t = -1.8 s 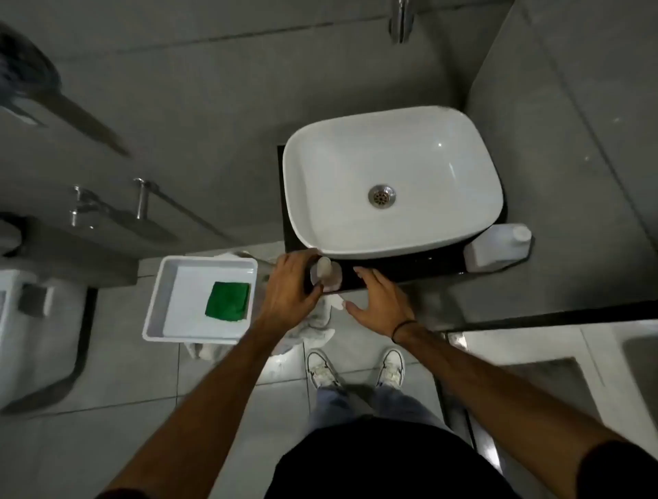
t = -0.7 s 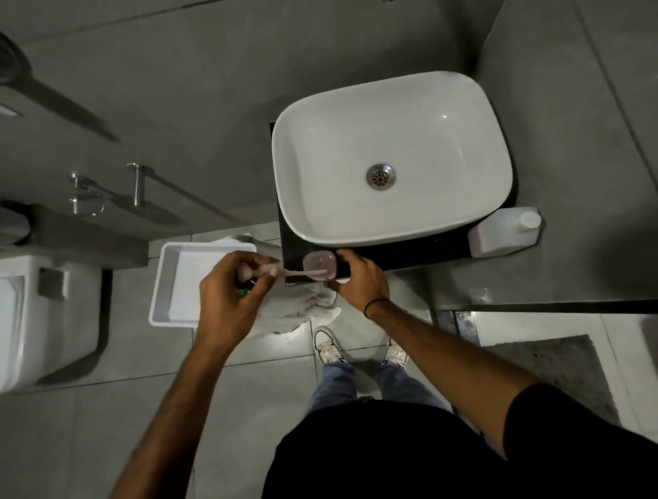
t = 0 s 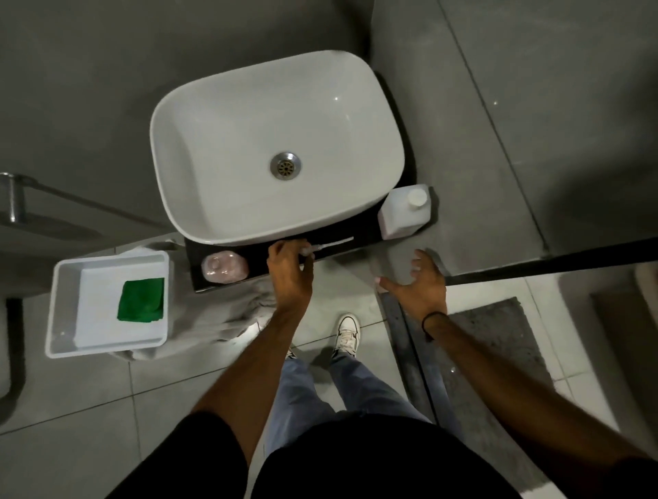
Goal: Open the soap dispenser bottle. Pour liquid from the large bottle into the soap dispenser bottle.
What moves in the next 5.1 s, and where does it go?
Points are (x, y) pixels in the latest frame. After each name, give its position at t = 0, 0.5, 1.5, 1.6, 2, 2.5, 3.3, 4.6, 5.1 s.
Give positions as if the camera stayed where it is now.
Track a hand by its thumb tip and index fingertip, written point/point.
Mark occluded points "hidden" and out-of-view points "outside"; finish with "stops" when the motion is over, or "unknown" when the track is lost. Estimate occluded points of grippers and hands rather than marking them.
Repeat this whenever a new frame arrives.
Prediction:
small clear pink soap dispenser bottle: (224, 268) (224, 268) (224, 268) (224, 268) (224, 268) (224, 268) (224, 268) (195, 281) (88, 257)
large white refill bottle: (404, 212) (405, 210) (359, 281) (358, 281) (358, 277) (361, 276) (401, 302) (252, 281) (157, 224)
small white screw cap: (417, 198) (417, 196) hidden hidden hidden hidden (381, 227) (362, 236) (362, 236)
left hand: (307, 258)/(311, 250) (309, 260)/(305, 253) (354, 256)/(340, 235) (356, 259)/(329, 252) (350, 280)/(335, 242) (355, 268)/(344, 254) (362, 248)/(369, 235) (212, 292)/(186, 280) (107, 269)/(66, 248)
right hand: (377, 278)/(413, 254) (377, 229)/(420, 219) (343, 304)/(367, 275) (342, 305)/(366, 276) (345, 303)/(370, 273) (349, 303)/(373, 272) (385, 321)/(413, 310) (257, 309)/(260, 261) (167, 262)/(158, 186)

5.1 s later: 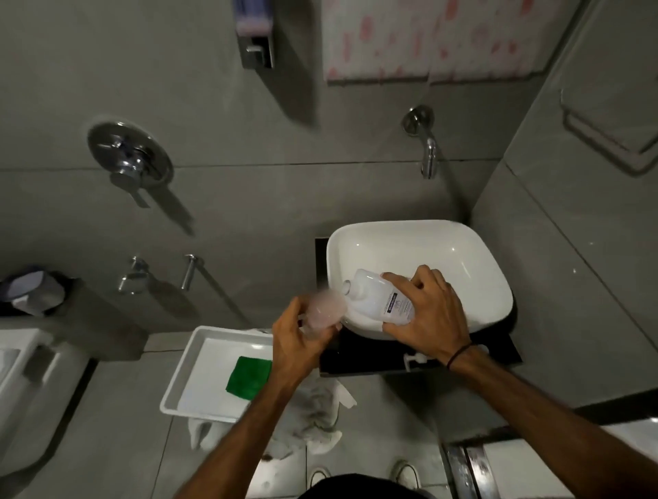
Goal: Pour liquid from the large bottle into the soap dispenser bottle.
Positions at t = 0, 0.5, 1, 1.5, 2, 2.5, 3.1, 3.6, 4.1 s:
small clear pink soap dispenser bottle: (324, 312) (325, 311) (327, 308) (325, 304) (333, 306) (339, 306) (349, 332) (346, 350) (348, 350)
large white refill bottle: (380, 298) (380, 287) (378, 276) (376, 271) (386, 273) (392, 274) (421, 308) (443, 363) (487, 379)
left hand: (342, 321)/(321, 302) (342, 318)/(321, 301) (344, 317)/(320, 299) (342, 314)/(317, 297) (350, 315)/(326, 298) (355, 315)/(333, 298) (362, 345)/(343, 320) (351, 367)/(343, 344) (371, 405)/(365, 397)
right hand: (382, 325)/(389, 276) (388, 314)/(386, 264) (392, 301)/(384, 253) (392, 295)/(382, 247) (401, 297)/(390, 250) (406, 296)/(396, 250) (406, 333)/(433, 298) (427, 383)/(453, 363) (469, 397)/(496, 385)

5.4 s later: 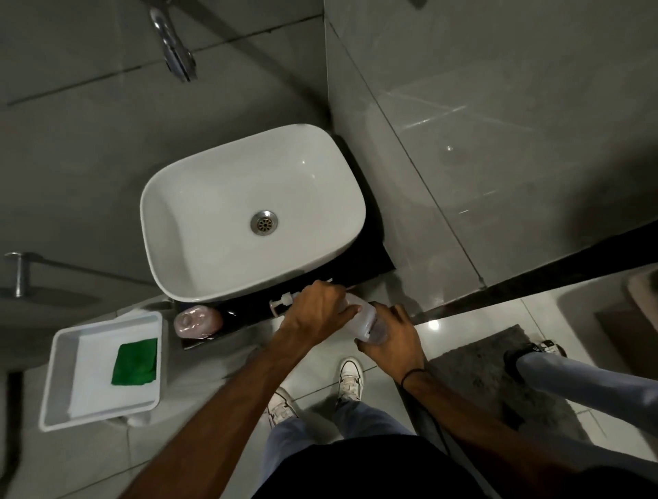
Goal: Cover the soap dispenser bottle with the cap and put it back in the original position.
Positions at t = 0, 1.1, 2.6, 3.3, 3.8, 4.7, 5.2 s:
small clear pink soap dispenser bottle: (197, 322) (197, 322) (197, 322) (201, 320) (198, 333) (227, 318) (223, 322)
white dispenser pump cap with tube: (286, 299) (286, 299) (122, 334) (179, 319) (167, 335) (202, 314) (199, 318)
large white refill bottle: (364, 321) (356, 307) (366, 259) stops
left hand: (357, 301)/(338, 298) (327, 301)/(350, 281) (137, 336)/(123, 320) (174, 324)/(175, 311) (169, 345)/(177, 317) (195, 318)/(203, 292) (182, 329)/(199, 315)
right hand: (354, 340)/(369, 311) (348, 329)/(365, 298) (238, 353)/(252, 326) (177, 337)/(202, 311) (174, 354)/(197, 323) (194, 347)/(224, 305) (191, 351)/(220, 316)

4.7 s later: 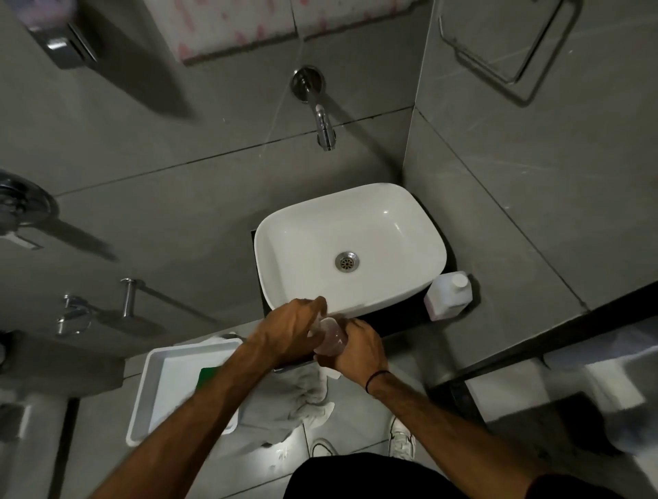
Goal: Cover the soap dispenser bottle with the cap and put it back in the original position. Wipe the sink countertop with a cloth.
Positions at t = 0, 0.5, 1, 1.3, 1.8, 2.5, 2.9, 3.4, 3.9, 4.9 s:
small clear pink soap dispenser bottle: (330, 337) (327, 341) (320, 346) (312, 347) (297, 344) (296, 343) (295, 343) stops
white dispenser pump cap with tube: (319, 328) (317, 331) (309, 337) (299, 340) (284, 341) stops
large white refill bottle: (448, 296) (448, 296) (448, 296) (448, 296) (448, 296) (448, 296) (448, 296) (448, 296) (449, 295) (223, 420)
small white screw cap: (460, 281) (460, 281) (460, 281) (460, 281) (460, 281) (460, 281) (460, 281) (460, 281) (459, 282) (215, 421)
left hand: (320, 329)/(324, 309) (310, 337)/(323, 327) (306, 342)/(319, 327) (300, 355)/(303, 320) (288, 356)/(285, 333) (285, 348)/(274, 356) (292, 345)/(279, 363) (335, 380)/(329, 379) (426, 322)/(416, 306) (249, 425)/(210, 420)
right hand: (312, 357)/(330, 325) (311, 360)/(328, 334) (304, 368)/(320, 344) (296, 370)/(311, 342) (290, 360)/(297, 339) (301, 349)/(300, 349) (298, 355)/(301, 340) (398, 359)/(410, 347) (437, 314)/(464, 296) (317, 396)/(325, 334)

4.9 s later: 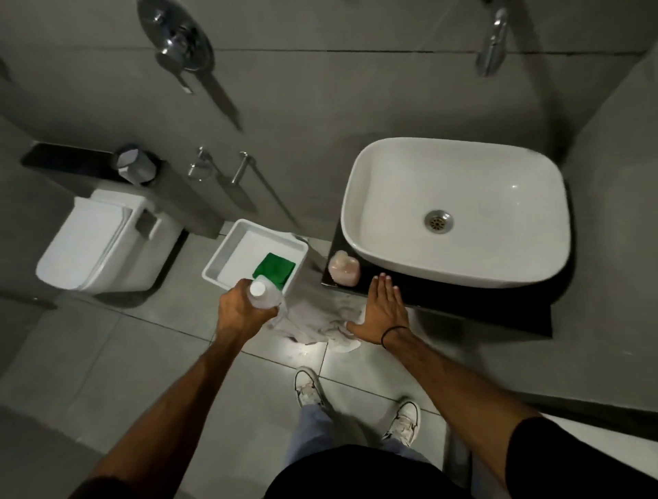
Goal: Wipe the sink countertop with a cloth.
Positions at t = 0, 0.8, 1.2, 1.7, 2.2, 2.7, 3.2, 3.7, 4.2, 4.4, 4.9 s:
small clear pink soap dispenser bottle: (344, 270) (344, 270) (344, 270) (344, 270) (344, 270) (344, 270) (345, 270) (298, 262) (277, 258) (292, 260) (334, 273)
white dispenser pump cap with tube: (340, 260) (340, 260) (340, 260) (340, 260) (340, 260) (340, 260) (339, 261) (290, 248) (268, 245) (283, 248) (326, 262)
large white refill bottle: (264, 294) (224, 253) stops
small white screw cap: (257, 289) (210, 244) stops
folded green cloth: (275, 270) (275, 270) (275, 270) (271, 270) (298, 311) (465, 341) (523, 319) (385, 286) (331, 272) (354, 280) (497, 309)
left hand: (280, 309)/(255, 288) (232, 255)/(212, 247) (256, 275)/(251, 275) (266, 272)/(259, 270) (289, 316)/(286, 309) (364, 319)/(347, 300) (355, 284)/(346, 263) (313, 269)/(295, 253) (290, 267)/(275, 252) (305, 269)/(289, 254) (343, 284)/(329, 268)
right hand: (344, 322)/(378, 276) (336, 310)/(376, 280) (338, 312)/(377, 282) (337, 307)/(377, 277) (342, 323)/(374, 290) (461, 330)/(470, 328) (497, 340)/(530, 306) (371, 304)/(382, 273) (328, 286)/(321, 260) (358, 299)/(347, 269) (502, 334)/(492, 296)

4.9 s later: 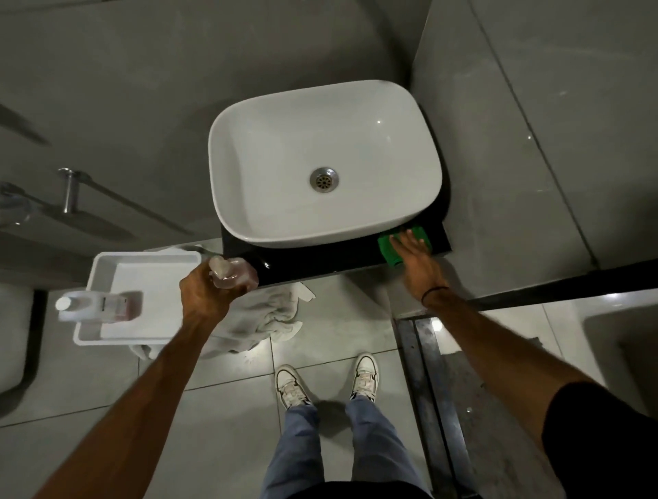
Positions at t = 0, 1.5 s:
small clear pink soap dispenser bottle: (235, 275) (244, 263)
white dispenser pump cap with tube: (220, 268) (246, 257)
folded green cloth: (404, 245) (165, 325)
left hand: (249, 283)/(228, 272) (161, 317)/(155, 311)
right hand: (415, 266)/(396, 235) (253, 313)/(280, 260)

